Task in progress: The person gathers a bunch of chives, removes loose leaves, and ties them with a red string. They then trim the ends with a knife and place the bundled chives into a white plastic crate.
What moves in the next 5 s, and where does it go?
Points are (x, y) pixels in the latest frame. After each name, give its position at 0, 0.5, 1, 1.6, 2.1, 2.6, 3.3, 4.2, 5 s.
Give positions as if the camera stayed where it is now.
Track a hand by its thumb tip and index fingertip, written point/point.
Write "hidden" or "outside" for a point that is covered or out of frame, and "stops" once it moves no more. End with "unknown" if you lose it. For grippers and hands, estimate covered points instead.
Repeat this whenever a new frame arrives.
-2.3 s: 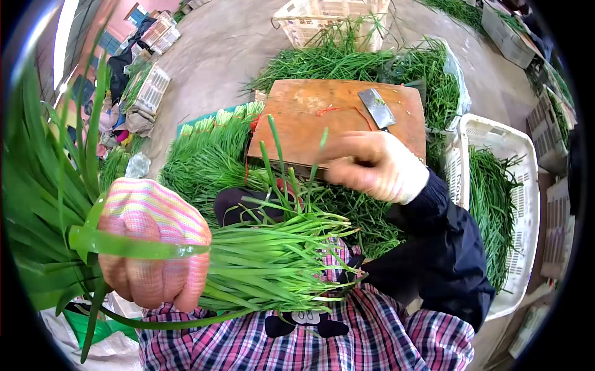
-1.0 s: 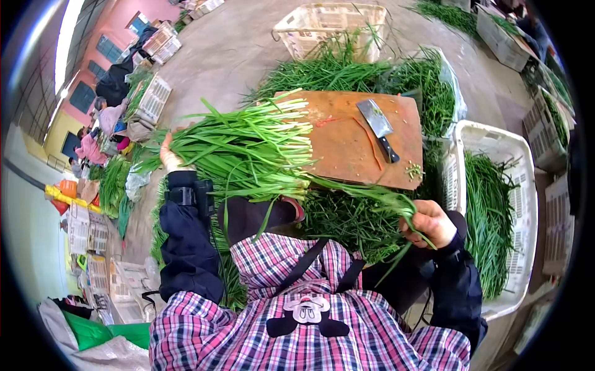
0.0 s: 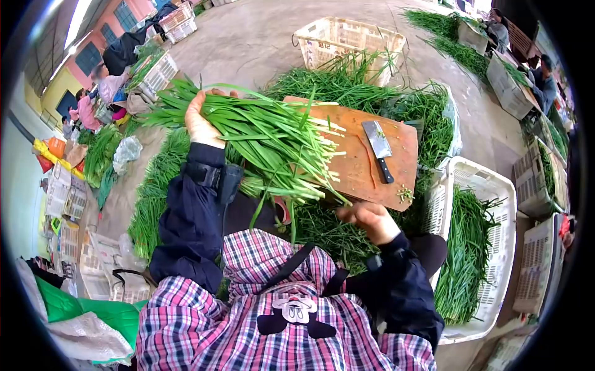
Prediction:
large bunch of green chives: (253, 134) (262, 135) (255, 120) (262, 124) (262, 129) (261, 125) (272, 131) (265, 128) (274, 116)
left hand: (201, 93)/(211, 95) (206, 96)/(221, 97) (191, 89)/(208, 83) (193, 91)/(207, 88) (192, 92)/(209, 87) (191, 86)/(208, 84) (206, 84)/(224, 84) (202, 89)/(215, 88) (209, 80)/(223, 77)
right hand: (361, 212)/(351, 220) (331, 178)/(319, 181) (334, 231)/(334, 211) (339, 240)/(334, 248) (333, 175)/(327, 162) (361, 233)/(358, 223) (329, 170)/(326, 166) (356, 200)/(353, 204) (358, 231)/(359, 223)

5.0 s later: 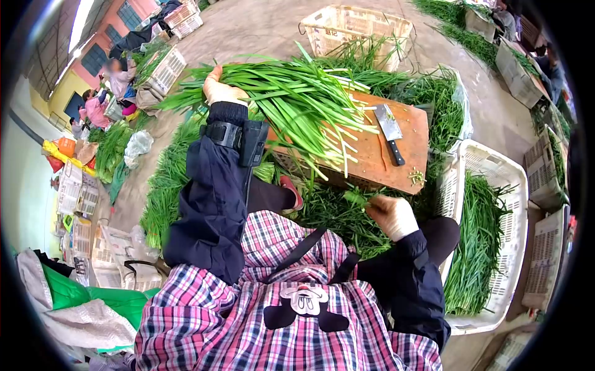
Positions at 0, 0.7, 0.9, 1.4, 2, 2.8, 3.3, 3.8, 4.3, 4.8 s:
large bunch of green chives: (282, 97) (293, 99) (296, 101) (297, 91) (329, 33) (338, 26) (318, 31) (300, 45) (287, 78) (277, 98)
left hand: (216, 64)/(230, 61) (222, 72)/(237, 68) (228, 74)/(244, 70) (228, 55)/(249, 53) (217, 11)/(243, 18) outside outside (222, 17)/(234, 14) (214, 46)/(231, 44) (216, 66)/(231, 64)
right hand: (369, 211)/(370, 202) (363, 162)/(342, 157) (353, 152)/(339, 149) (379, 184)/(369, 180) (311, 162)/(344, 132) (332, 213)/(343, 186) (289, 123)/(296, 116) (345, 198)/(354, 180) (346, 164)/(342, 158) (345, 164)/(349, 146)

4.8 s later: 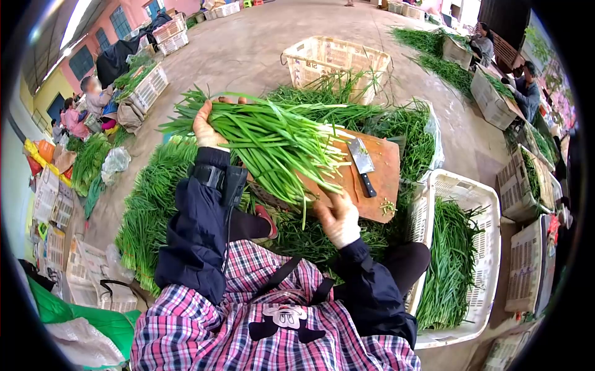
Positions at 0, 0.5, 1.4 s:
large bunch of green chives: (260, 137) (256, 146) (256, 153)
left hand: (206, 101)/(220, 101) (205, 109)/(214, 112) (204, 117)/(217, 116)
right hand: (321, 201)/(325, 184) (333, 226)/(334, 218) (327, 234)/(330, 213)

